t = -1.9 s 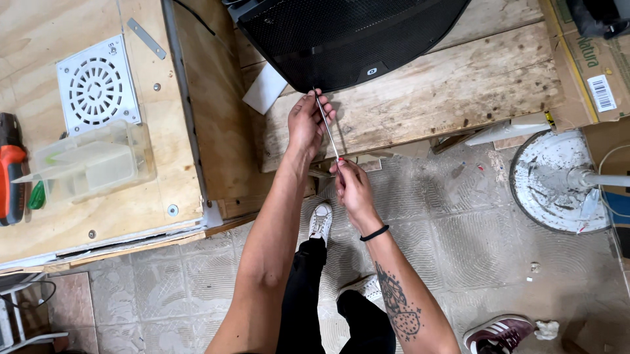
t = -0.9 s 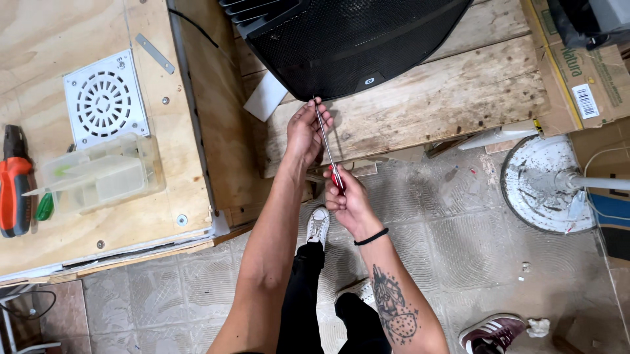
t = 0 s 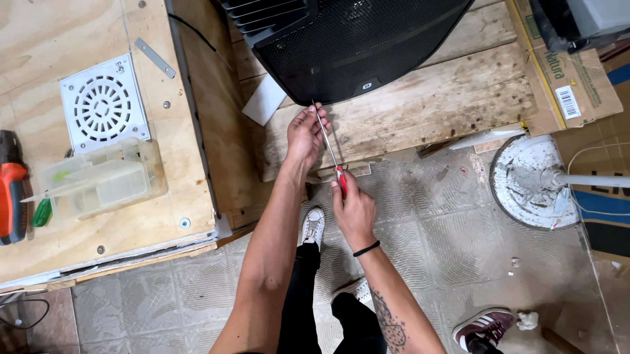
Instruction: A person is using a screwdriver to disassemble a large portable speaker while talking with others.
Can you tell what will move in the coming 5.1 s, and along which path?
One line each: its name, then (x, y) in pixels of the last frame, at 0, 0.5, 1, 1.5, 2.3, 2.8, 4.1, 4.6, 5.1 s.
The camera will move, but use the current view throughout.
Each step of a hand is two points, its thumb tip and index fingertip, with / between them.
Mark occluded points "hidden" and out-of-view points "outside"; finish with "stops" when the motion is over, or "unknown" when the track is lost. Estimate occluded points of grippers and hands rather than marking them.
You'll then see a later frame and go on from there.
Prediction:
right hand: (334, 183)/(343, 172) (334, 183)/(344, 172) (329, 185)/(343, 171) (327, 184)/(340, 176) (336, 178)/(338, 173) (335, 182)/(344, 174) (344, 171)/(330, 172) stops

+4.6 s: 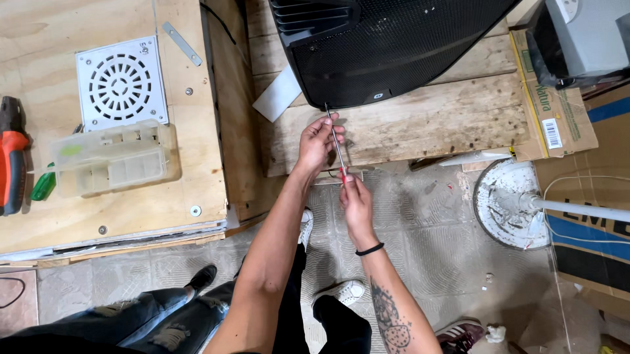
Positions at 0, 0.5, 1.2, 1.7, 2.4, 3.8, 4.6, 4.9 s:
right hand: (351, 176)/(337, 173) (354, 176)/(337, 176) (356, 171)/(336, 173) (355, 172)/(334, 172) (340, 185)/(350, 173) (348, 173)/(333, 174) (351, 177)/(340, 177) (335, 185)/(351, 172)

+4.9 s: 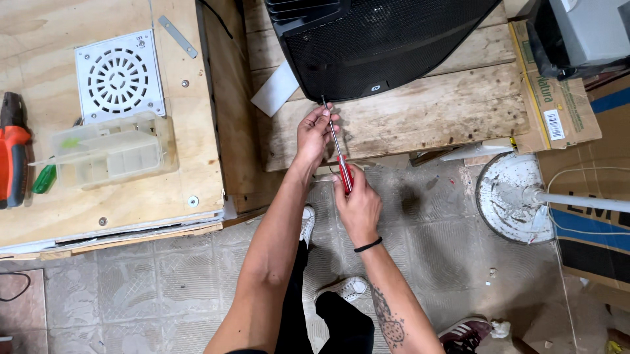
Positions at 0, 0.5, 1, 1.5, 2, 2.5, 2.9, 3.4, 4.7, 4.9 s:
red-handled screwdriver: (340, 154) (338, 152) (340, 151) (342, 153) (347, 158) (350, 172) (358, 199) (309, 213) (230, 141) (235, 140)
left hand: (328, 111)/(330, 104) (327, 109)/(330, 102) (328, 110)/(331, 103) (329, 112)/(331, 104) (333, 112)/(335, 105) (333, 133)/(339, 127) (329, 196)/(334, 185) (223, 250)/(228, 237) (152, 168)/(163, 176) (149, 168)/(157, 176)
right hand: (334, 178)/(350, 166) (349, 165)/(330, 168) (346, 165)/(340, 162) (349, 163)/(339, 166) (355, 165)/(340, 169) (357, 184)/(348, 185) (366, 217)/(362, 219) (322, 234)/(316, 238) (237, 163)/(235, 172) (242, 161)/(238, 171)

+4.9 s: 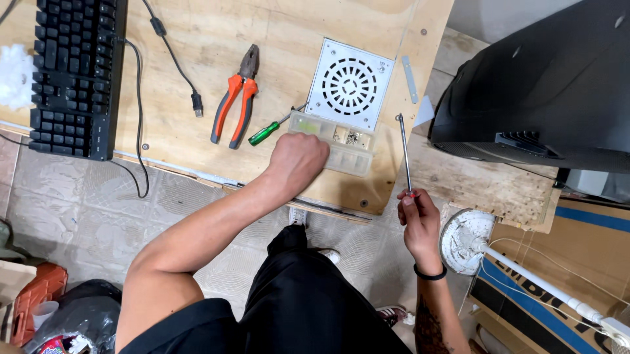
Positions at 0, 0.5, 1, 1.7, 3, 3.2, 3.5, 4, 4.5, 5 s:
red-handled screwdriver: (408, 178) (401, 184) (415, 219) (505, 327) (489, 225) (483, 212) (482, 202) stops
left hand: (312, 152)/(312, 159) (327, 164)/(323, 159) (385, 153)/(395, 148) (523, 274)/(528, 267) (500, 178)/(497, 177) (495, 166)/(494, 167) (495, 156)/(492, 159) stops
right hand: (409, 197)/(399, 199) (402, 201)/(393, 203) (416, 241)/(408, 238) (493, 338)/(485, 331) (488, 241)/(492, 237) (486, 230)/(484, 223) (489, 220)/(482, 214) (488, 219)/(480, 213) (490, 220)/(482, 215) (493, 218)/(484, 211)

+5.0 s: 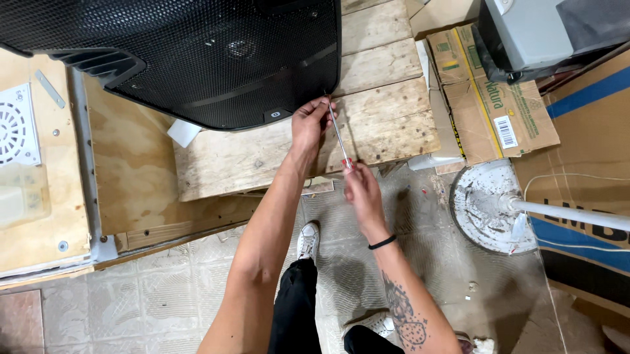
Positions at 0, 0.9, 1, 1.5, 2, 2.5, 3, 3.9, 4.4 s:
left hand: (327, 99)/(330, 98) (330, 103)/(336, 106) (329, 104)/(335, 107) (330, 105)/(337, 107) (332, 107)/(339, 110) stops
right hand: (346, 168)/(343, 166) (351, 169)/(335, 169) (340, 174)/(350, 167) (335, 175)/(343, 168) (339, 173)/(353, 166) (338, 175)/(351, 167) (354, 167)/(343, 174) (355, 163)/(339, 163) (350, 168)/(344, 164)

